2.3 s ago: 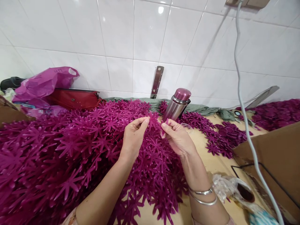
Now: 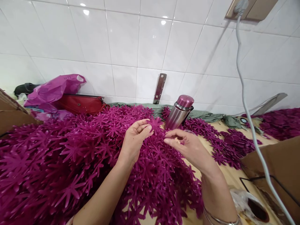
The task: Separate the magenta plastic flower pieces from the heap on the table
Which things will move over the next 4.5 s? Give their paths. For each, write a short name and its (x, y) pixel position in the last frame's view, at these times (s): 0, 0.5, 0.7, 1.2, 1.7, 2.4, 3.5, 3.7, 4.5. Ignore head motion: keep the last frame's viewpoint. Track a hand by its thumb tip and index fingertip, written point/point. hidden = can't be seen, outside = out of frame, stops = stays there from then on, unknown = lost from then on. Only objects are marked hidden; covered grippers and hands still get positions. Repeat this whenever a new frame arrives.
small stack of magenta plastic flowers: (155, 126) (163, 131) (166, 130) (161, 130) (161, 133) (152, 128) (157, 129) (147, 124) (151, 125)
left hand: (155, 125)/(149, 122) (166, 133)/(161, 129) (167, 134)/(163, 129) (160, 133)/(153, 129) (163, 137)/(157, 136) (143, 128)/(150, 124) (151, 127)/(152, 128) (144, 122)/(143, 123) (150, 123)/(148, 124)
right hand: (164, 140)/(165, 140) (165, 132)/(165, 131) (170, 130)/(172, 132) (166, 127)/(169, 130) (167, 127)/(171, 131) (165, 130)/(167, 122) (159, 135)/(161, 136) (164, 135)/(163, 133) (162, 133)/(162, 135)

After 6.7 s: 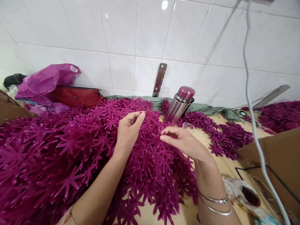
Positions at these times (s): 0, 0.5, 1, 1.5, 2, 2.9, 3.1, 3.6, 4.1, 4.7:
small stack of magenta plastic flowers: (149, 116) (159, 119) (153, 117) (158, 122) (153, 119) (159, 119) (159, 119) (159, 123) (160, 123) (164, 128)
magenta plastic flower piece: hidden hidden (168, 119) (168, 127) (170, 133) hidden hidden hidden hidden hidden
left hand: (147, 114)/(147, 114) (156, 120)/(158, 118) (149, 116)/(150, 111) (157, 120)/(159, 122) (149, 118)/(150, 119) (161, 125)/(157, 117) (161, 126)/(158, 118) (163, 126)/(159, 121) (161, 123)/(161, 126) (164, 124)/(160, 130)
right hand: (160, 134)/(162, 138) (160, 123)/(164, 124) (163, 120)/(164, 123) (157, 124)/(162, 130) (158, 138)/(164, 141) (161, 124)/(164, 122) (163, 123)/(162, 123) (163, 122)/(161, 123) (161, 122)/(160, 125) (172, 118)/(171, 121)

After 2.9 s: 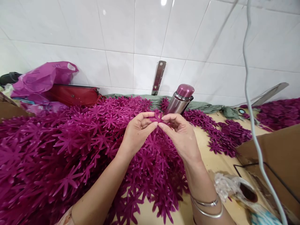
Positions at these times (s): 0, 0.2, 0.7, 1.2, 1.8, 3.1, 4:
small stack of magenta plastic flowers: (157, 117) (158, 117) (158, 121) (159, 121) (163, 126) (153, 115) (151, 116)
left hand: (160, 124)/(156, 115) (160, 124)/(157, 117) (162, 124)/(158, 119) (160, 121)/(160, 124) (163, 122)/(158, 128) (151, 115)/(141, 112) (153, 116)/(146, 111)
right hand: (160, 123)/(163, 120) (162, 121)/(161, 121) (162, 120)/(160, 121) (160, 120)/(159, 123) (171, 116)/(170, 119) (187, 111)/(182, 114) (158, 131)/(157, 126)

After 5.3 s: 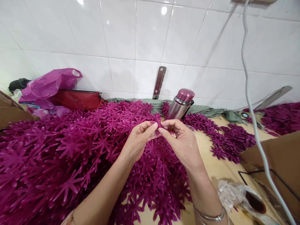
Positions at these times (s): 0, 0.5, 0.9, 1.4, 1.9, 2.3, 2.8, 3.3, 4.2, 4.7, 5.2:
small stack of magenta plastic flowers: (158, 124) (162, 127) (166, 127) (155, 119) (150, 118) (150, 118) (156, 119) (163, 126) stops
left hand: (162, 124)/(158, 129) (163, 127)/(161, 130) (165, 127)/(163, 131) (154, 119)/(151, 123) (148, 119)/(142, 118) (149, 120)/(143, 117) (157, 124)/(152, 119) (162, 128)/(159, 120) (162, 127)/(158, 125) (162, 127)/(158, 128) (163, 127)/(161, 127)
right hand: (160, 128)/(162, 125) (163, 128)/(163, 128) (172, 124)/(171, 123) (179, 119)/(180, 120) (172, 121)/(172, 121) (169, 121)/(170, 122) (166, 130)/(167, 124) (165, 126)/(167, 125) (163, 126)/(161, 125) (162, 127)/(162, 128) (162, 126)/(162, 130)

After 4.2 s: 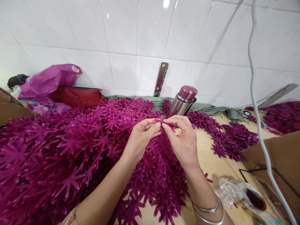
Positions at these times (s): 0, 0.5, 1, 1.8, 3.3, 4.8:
right hand: (165, 123)/(163, 122) (164, 124)/(164, 125) (164, 123)/(164, 127) (165, 124)/(161, 124) (163, 125)/(162, 127) (161, 126)/(162, 128)

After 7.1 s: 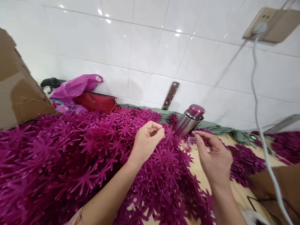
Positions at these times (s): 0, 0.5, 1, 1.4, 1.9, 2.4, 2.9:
small stack of magenta plastic flowers: (167, 131) (185, 148) (188, 215) (165, 196) (160, 187) (150, 171) (154, 168)
left hand: (164, 129)/(163, 131) (184, 146)/(180, 146) (188, 210)/(184, 207) (164, 202)/(164, 195) (158, 193)/(157, 180) (149, 174)/(148, 171) (150, 173)/(148, 168)
right hand: (196, 136)/(194, 133) (192, 172)/(191, 160) (194, 224)/(192, 213) (166, 201)/(172, 186) (164, 186)/(167, 183) (150, 170)/(149, 179) (161, 167)/(154, 164)

